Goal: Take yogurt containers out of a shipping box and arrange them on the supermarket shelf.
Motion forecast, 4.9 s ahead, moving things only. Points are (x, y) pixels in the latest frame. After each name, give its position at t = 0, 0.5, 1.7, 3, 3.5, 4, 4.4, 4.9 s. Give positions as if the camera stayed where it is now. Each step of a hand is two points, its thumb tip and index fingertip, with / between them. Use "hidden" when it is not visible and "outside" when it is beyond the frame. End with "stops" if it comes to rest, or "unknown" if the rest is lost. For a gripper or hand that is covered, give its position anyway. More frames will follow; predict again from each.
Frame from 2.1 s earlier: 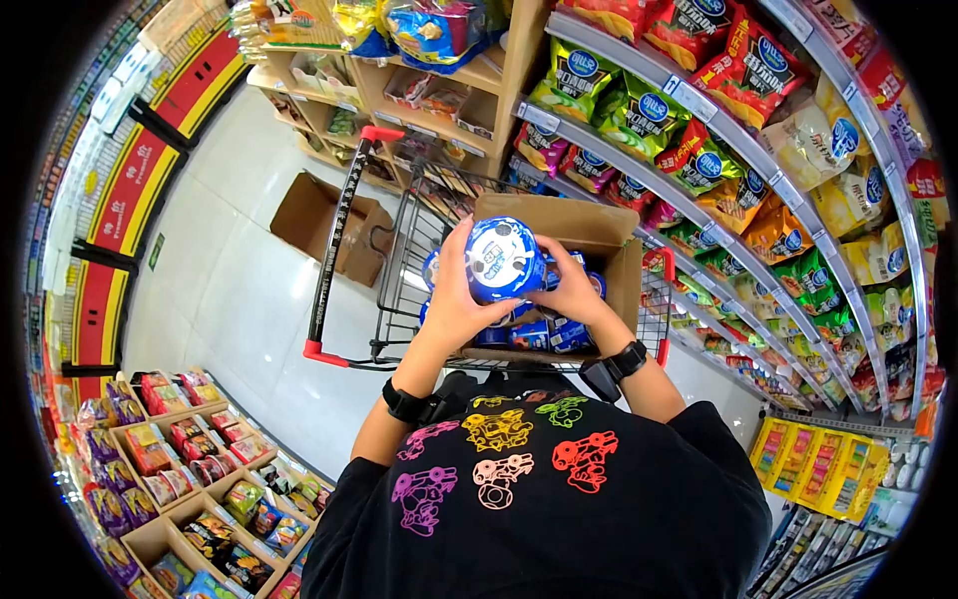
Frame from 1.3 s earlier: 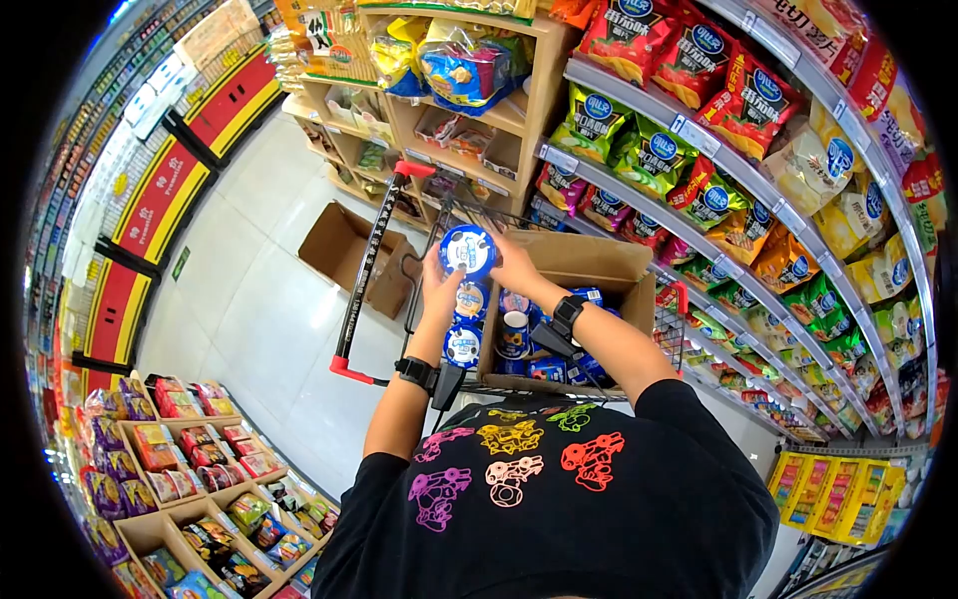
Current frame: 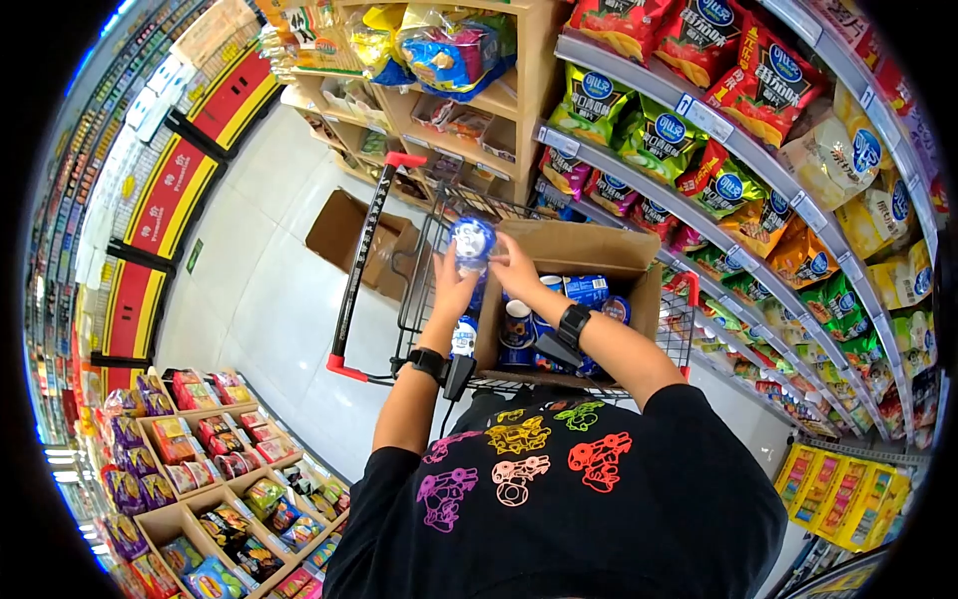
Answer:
blue cup with orange cookie print: hidden (583, 291) (582, 287) (452, 302) (450, 335) (453, 313) (450, 304) (453, 263)
left hand: (472, 272)/(451, 243) (555, 331)/(556, 322) (554, 292)/(567, 298) (408, 310)/(437, 321) (418, 320)/(425, 359) (435, 325)/(439, 339) (439, 322)/(443, 340) (444, 291)/(447, 290)
right hand: (491, 262)/(496, 234) (581, 326)/(585, 323) (581, 302)/(593, 271) (439, 326)/(473, 263) (456, 331)/(457, 324) (474, 331)/(478, 309) (471, 318)/(475, 293) (468, 286)/(479, 249)

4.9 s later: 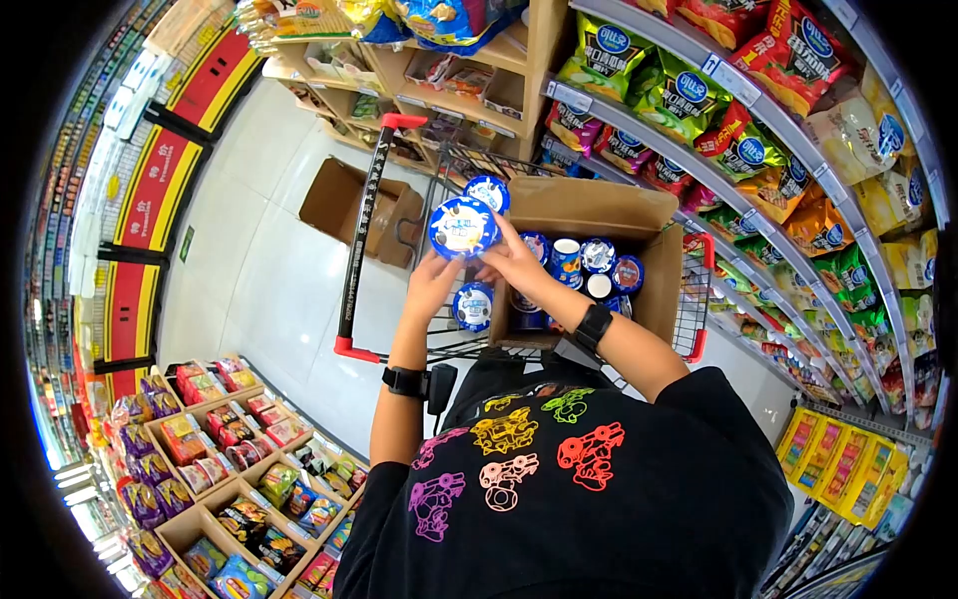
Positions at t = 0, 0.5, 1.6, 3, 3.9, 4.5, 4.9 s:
blue cup with orange cookie print: (463, 229) (475, 199) stops
blue cup with orange-patterned lid: (566, 259) (566, 259) (567, 260) (459, 251) stops
blue cup with dark cookie print: hidden hidden hidden hidden (575, 299) (633, 308) (622, 311)
left hand: (457, 261)/(460, 259) (500, 262)/(502, 255) (562, 270)/(562, 278) (444, 257)/(426, 230) (518, 257)/(512, 234) (580, 328)/(575, 324) (572, 324)/(563, 323)
right hand: (484, 255)/(493, 214) (569, 270)/(564, 271) (560, 261)/(576, 239) (476, 256)/(451, 284) (580, 248)/(570, 252) (628, 299)/(635, 298) (618, 326)/(628, 298)

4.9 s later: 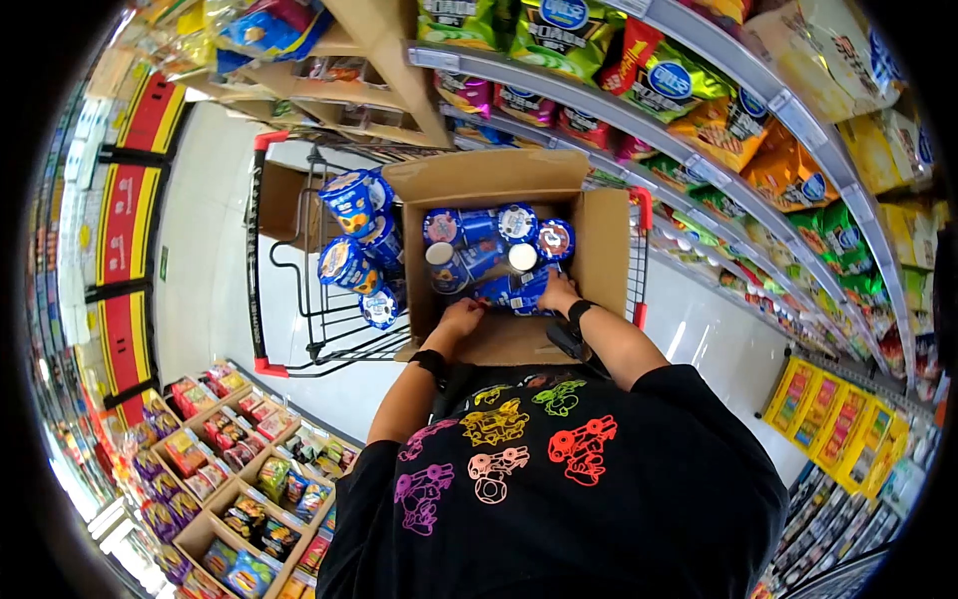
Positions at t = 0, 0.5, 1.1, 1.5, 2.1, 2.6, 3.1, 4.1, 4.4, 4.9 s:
blue cup with dark cookie print: (527, 295) (531, 295) (500, 308) (485, 326) (481, 326) (478, 307) (441, 283) (345, 297) (321, 312) (339, 313)
left hand: (481, 310)/(475, 307) (486, 311)/(476, 311) (494, 314)/(483, 290) (480, 333)/(490, 305) (463, 337)/(468, 307) (465, 308)/(463, 291) (414, 344)/(392, 257) (344, 349)/(334, 313) (309, 346)/(293, 318) (334, 320)/(328, 311)
right hand: (540, 304)/(554, 270) (549, 316)/(551, 276) (510, 314)/(516, 259) (495, 328)/(497, 276) (491, 325)/(501, 291) (490, 316)/(501, 279) (460, 311)/(510, 222) (338, 340)/(323, 281) (317, 359)/(289, 312) (389, 316)/(384, 300)

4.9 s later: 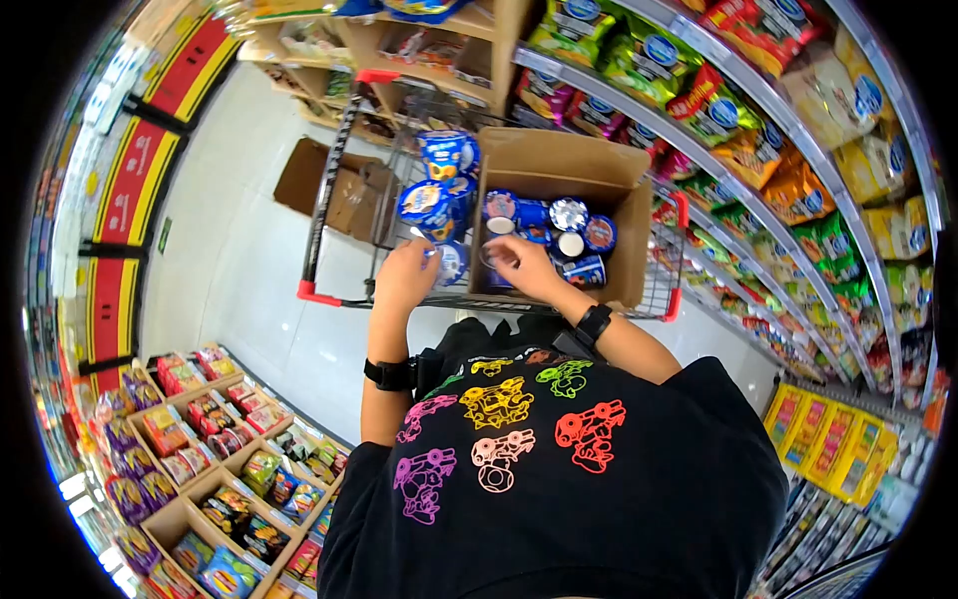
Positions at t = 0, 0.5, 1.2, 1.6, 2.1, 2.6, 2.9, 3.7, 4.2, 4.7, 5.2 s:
blue cup with white cookie-print lid: (567, 214) (567, 214) (567, 214) (567, 214) (566, 217) (486, 212) (383, 259) (381, 272) stops
left hand: (439, 257)/(429, 251) (564, 252)/(560, 248) (559, 218)/(558, 219) (544, 212)/(544, 222) (563, 213)/(539, 209) (460, 230)/(456, 206) (369, 269)/(360, 247) (398, 239)/(390, 209) (547, 278)/(546, 272) (535, 278)/(529, 275) (508, 243)/(498, 249)
right hand: (496, 262)/(491, 248) (607, 249)/(614, 249) (592, 213)/(597, 219) (580, 211)/(591, 208) (581, 206)/(586, 210) (521, 215)/(511, 181) (407, 255)/(392, 216) (474, 226)/(467, 217) (595, 237)/(594, 236) (605, 233)/(607, 240) (624, 232)/(639, 245)

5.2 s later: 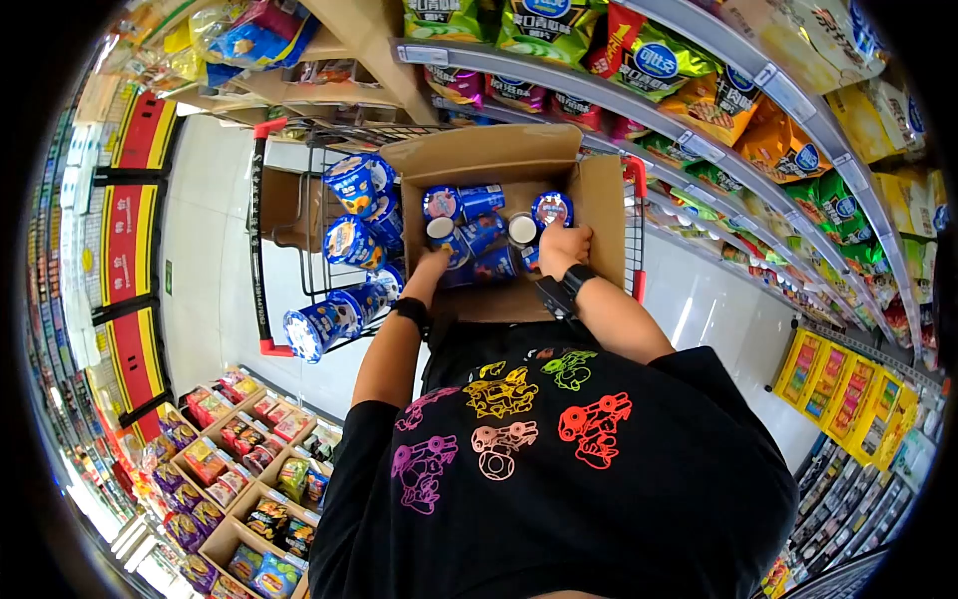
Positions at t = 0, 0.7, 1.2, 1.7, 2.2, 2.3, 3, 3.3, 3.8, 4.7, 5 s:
blue cup with yellow cookie print: (445, 238) (433, 231) (441, 235) (549, 239) (686, 291) (684, 286) (667, 277) (662, 274) (655, 269) (370, 229) (328, 217)
left hand: (448, 250)/(443, 255) (424, 234)/(416, 240) (427, 245)/(429, 251) (501, 253)/(516, 222) (683, 360)/(686, 271) (681, 349)/(680, 264) (654, 328)/(647, 258) (652, 325)/(639, 258) (646, 323)/(633, 256) (382, 280)/(328, 268) (329, 276)/(288, 274)
right hand: (561, 224)/(585, 233) (429, 243)/(438, 212) (434, 245)/(447, 221) (565, 304)/(613, 249) (647, 316)/(676, 284) (659, 317)/(698, 285) (645, 315)/(674, 287) (644, 309)/(666, 281) (639, 302)/(655, 270) (386, 279)/(384, 235) (337, 271)/(337, 230)

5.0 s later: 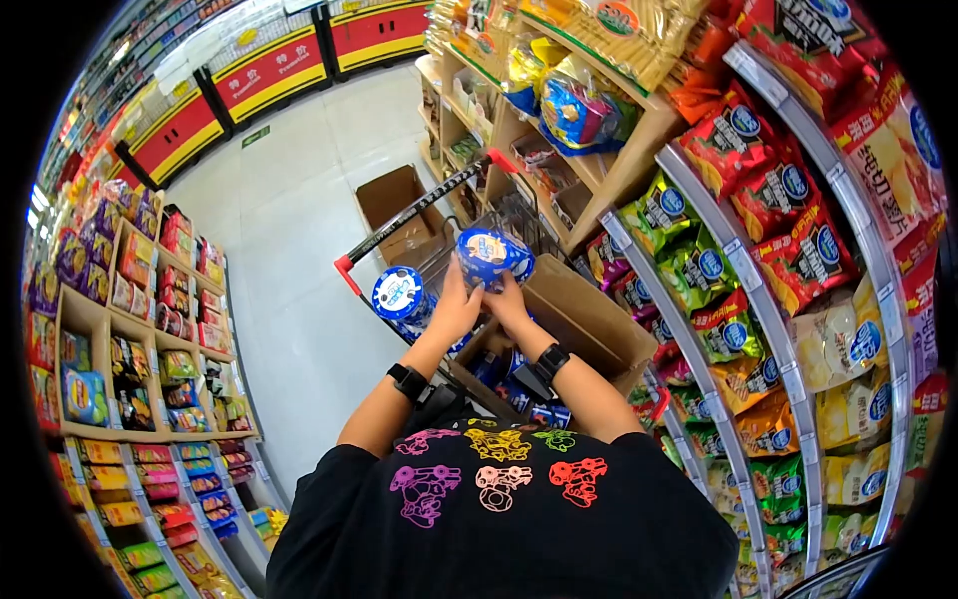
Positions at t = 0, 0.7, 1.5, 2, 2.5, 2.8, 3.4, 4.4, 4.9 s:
left hand: (479, 288)/(452, 255) (481, 306)/(454, 275) outside/(634, 594) outside/(654, 590) (587, 327)/(581, 308) (511, 374)/(504, 372) (516, 382)/(509, 384) (514, 377)/(504, 381) (498, 387)/(485, 391)
right hand: (475, 291)/(492, 270) (474, 295)/(485, 270) (552, 344)/(548, 339) (567, 374)/(565, 369) (569, 360)/(570, 361) (538, 374)/(537, 386) (528, 391)/(533, 398) (515, 375)/(516, 374) (523, 378)/(522, 384)

